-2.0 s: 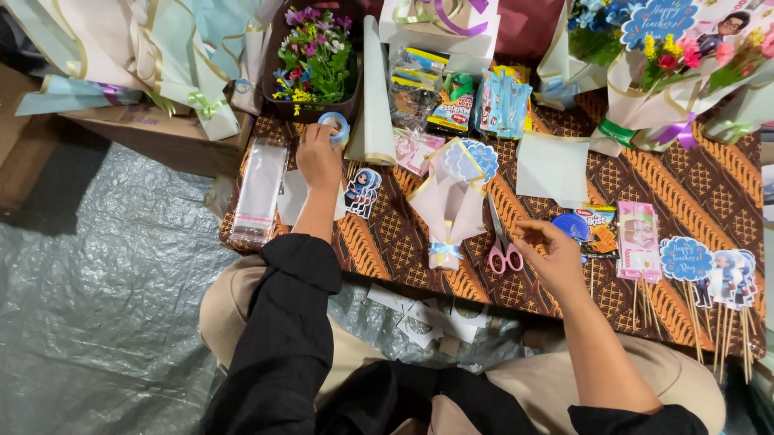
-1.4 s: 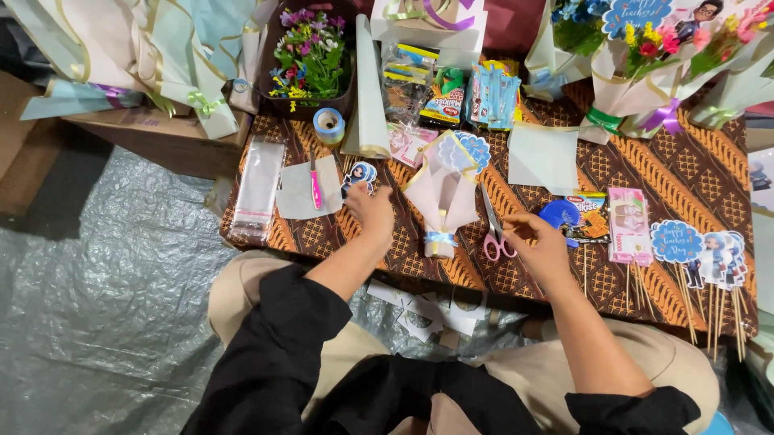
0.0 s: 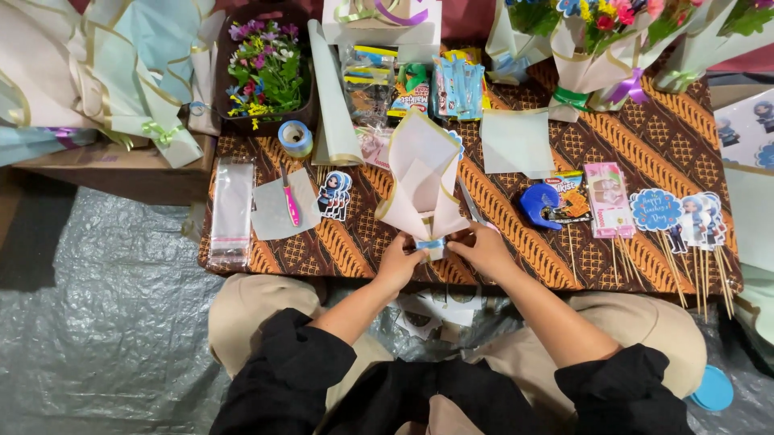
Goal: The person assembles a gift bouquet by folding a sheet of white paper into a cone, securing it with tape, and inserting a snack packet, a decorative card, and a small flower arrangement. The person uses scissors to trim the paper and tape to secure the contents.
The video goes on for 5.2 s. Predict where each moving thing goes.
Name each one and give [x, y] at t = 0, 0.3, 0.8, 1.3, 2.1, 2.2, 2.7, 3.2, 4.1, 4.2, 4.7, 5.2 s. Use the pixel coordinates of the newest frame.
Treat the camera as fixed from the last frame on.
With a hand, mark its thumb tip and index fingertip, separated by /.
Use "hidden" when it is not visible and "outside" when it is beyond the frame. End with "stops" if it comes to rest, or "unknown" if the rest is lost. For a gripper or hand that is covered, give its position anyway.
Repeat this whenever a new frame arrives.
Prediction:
pale pink paper bouquet cone: [422, 187] [418, 189] [416, 190] [420, 190] [431, 187] [433, 188] [445, 189] [437, 188] [478, 220] [481, 221] [476, 232] [470, 234]
Malkist snack packet on a skewer: [568, 197] [568, 197] [568, 197] [568, 197] [568, 197] [568, 197] [572, 198] [574, 199] [684, 139] [688, 138] [547, 159] [546, 155]
blue tape dispenser: [539, 204] [533, 197] [532, 205] [508, 197] [522, 206] [522, 206] [522, 206] [522, 206] [522, 206] [522, 206] hidden hidden
left hand: [432, 253]/[419, 238] [426, 254]/[415, 238] [424, 255]/[413, 238] [427, 251]/[412, 236] [429, 252]/[415, 237] [430, 252]/[416, 237] [436, 255]/[423, 235] [440, 256]/[422, 233] [436, 266]/[430, 253] [437, 269]/[435, 254] [440, 276]/[439, 251] [437, 276]/[435, 259]
right hand: [452, 248]/[456, 236] [521, 203]/[541, 173] [528, 215]/[551, 194] [507, 210]/[517, 175] [574, 232]/[583, 232] [573, 236]/[586, 236] [574, 236]/[577, 239] [578, 238]/[580, 238] [605, 184]/[607, 178] [606, 183]/[606, 181] [504, 208]/[507, 202] [498, 213]/[517, 198]

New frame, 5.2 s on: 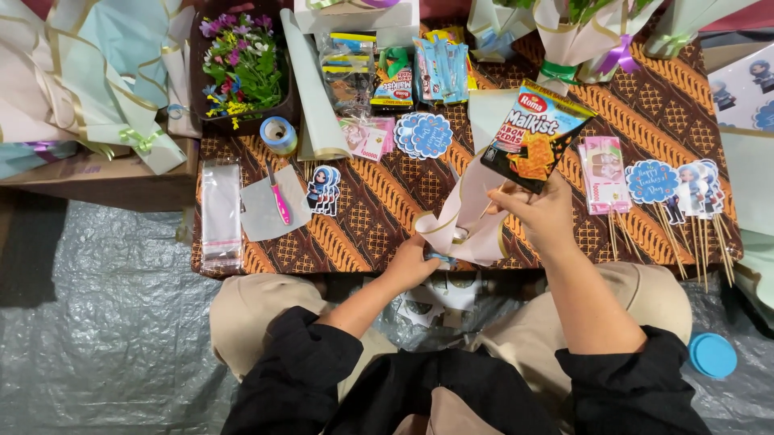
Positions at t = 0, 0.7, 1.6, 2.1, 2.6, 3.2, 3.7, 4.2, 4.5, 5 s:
Malkist snack packet on a skewer: [536, 135] [566, 156] [560, 167] [559, 168] [568, 161] stops
left hand: [436, 262]/[433, 244] [438, 259]/[433, 247] [438, 258]/[440, 236] stops
right hand: [493, 195]/[513, 178] [570, 175]/[515, 172] [548, 183]/[560, 158] [548, 181]/[560, 154] [564, 177]/[575, 151] stops

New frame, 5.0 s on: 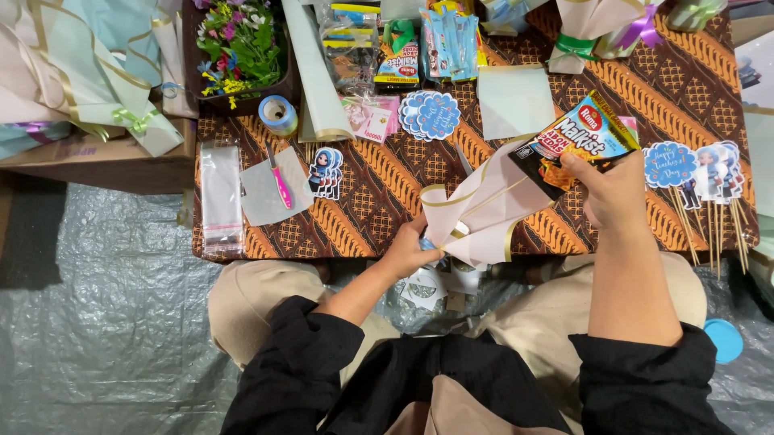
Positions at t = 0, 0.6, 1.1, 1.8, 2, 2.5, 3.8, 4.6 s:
Malkist snack packet on a skewer: [574, 145] [572, 145] [566, 148] [563, 151] [559, 152] [556, 152] [546, 155] [537, 160]
left hand: [437, 253]/[445, 220] [438, 254]/[444, 223] [436, 252]/[442, 224] [436, 252]/[443, 222] [436, 252]/[441, 222] [436, 252]/[441, 223] [437, 253]/[436, 234] [438, 250]/[436, 232]
right hand: [569, 160]/[582, 137] [568, 161]/[579, 137] [560, 164]/[576, 136] [556, 168]/[571, 138] [553, 170]/[562, 145] [549, 170]/[559, 146] [538, 176]/[551, 146] [526, 181]/[539, 154]

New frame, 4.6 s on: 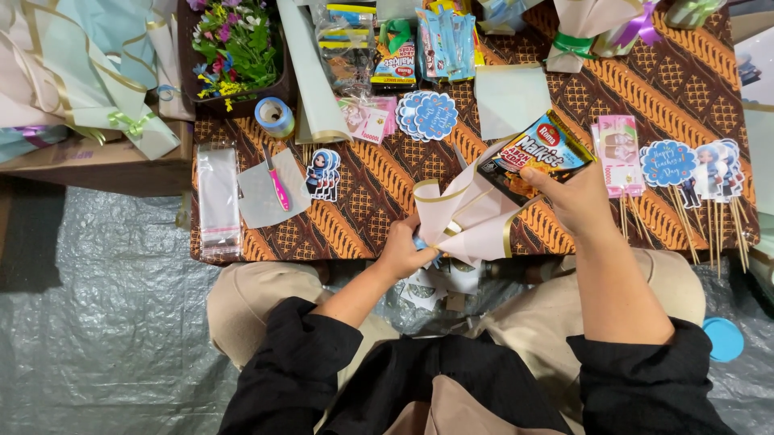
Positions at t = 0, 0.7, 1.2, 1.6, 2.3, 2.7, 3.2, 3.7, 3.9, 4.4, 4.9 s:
pale pink paper bouquet cone: [469, 214] [469, 214] [469, 214] [468, 215] [468, 215] [472, 214] [480, 210] [464, 196] [457, 195] [417, 164] [369, 145]
Malkist snack packet on a skewer: [535, 158] [528, 161] [525, 164] [519, 166] [520, 167] [524, 166] [523, 159] [474, 148] [465, 146] [402, 103] [333, 76]
left hand: [437, 249]/[434, 231] [439, 253]/[434, 233] [438, 252]/[434, 234] [439, 249]/[435, 233] [438, 250]/[435, 232] [442, 250]/[442, 230] [453, 257]/[453, 225] [461, 258]/[451, 222] [456, 257]/[445, 221] [439, 226]/[423, 194] [400, 196]/[403, 170]
right hand: [524, 180]/[536, 152] [517, 186]/[530, 156] [508, 187]/[521, 164] [496, 189]/[509, 167] [497, 187]/[511, 168] [501, 180]/[522, 165] [514, 179]/[565, 128] [533, 156]/[540, 121] [511, 167]/[500, 137] [492, 175]/[481, 157] [431, 234]/[431, 219]

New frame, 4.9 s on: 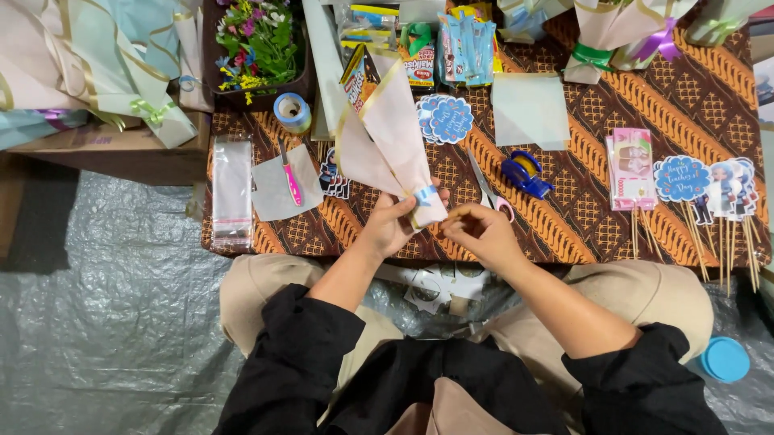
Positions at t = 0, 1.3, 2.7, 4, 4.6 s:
pale pink paper bouquet cone: [389, 145] [418, 158] [469, 193] [402, 152] [385, 140]
Malkist snack packet on a skewer: [359, 76] [397, 96] [492, 160] [366, 89] [349, 83]
left hand: [418, 196]/[421, 172] [429, 221]/[426, 198] [445, 229]/[444, 185] [435, 210]/[426, 187] [405, 192]/[413, 167]
right hand: [445, 236]/[446, 221] [456, 227]/[456, 214] [456, 226]/[466, 198] [463, 216]/[468, 200] [462, 215]/[465, 201]

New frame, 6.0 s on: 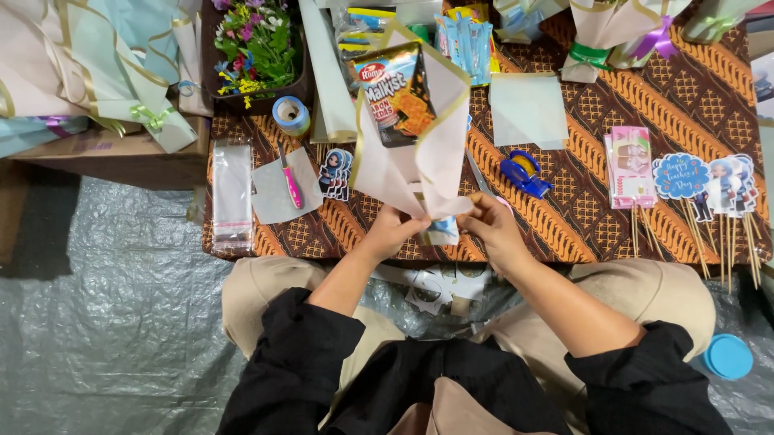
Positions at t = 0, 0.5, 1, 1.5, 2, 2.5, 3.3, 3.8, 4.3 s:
pale pink paper bouquet cone: [415, 157] [459, 179] [451, 173] [457, 184] [462, 190] [460, 191] [479, 201] [475, 191] [465, 186]
Malkist snack packet on a skewer: [394, 94] [467, 129] [452, 119] [464, 133] [476, 142] [472, 147] [501, 151] [494, 141] [477, 135]
blue Happy Teachers' Day card on a stick: [680, 176] [680, 176] [680, 176] [680, 176] [680, 176] [680, 176] [703, 166] [758, 103] [754, 79]
left hand: [424, 232]/[423, 202] [450, 229]/[439, 198] [457, 235]/[442, 204] [459, 246]/[448, 217] [460, 245]/[455, 231] [456, 252]/[447, 221] [459, 254]/[458, 226] [457, 249]/[456, 223] [460, 245]/[458, 217]
right hand: [459, 220]/[461, 204] [457, 227]/[466, 197] [467, 225]/[478, 202] [615, 178]/[629, 155] [738, 217]/[745, 204] [711, 228]/[718, 225] [721, 217]/[722, 221] [710, 169]/[711, 167] [648, 127]/[664, 119]

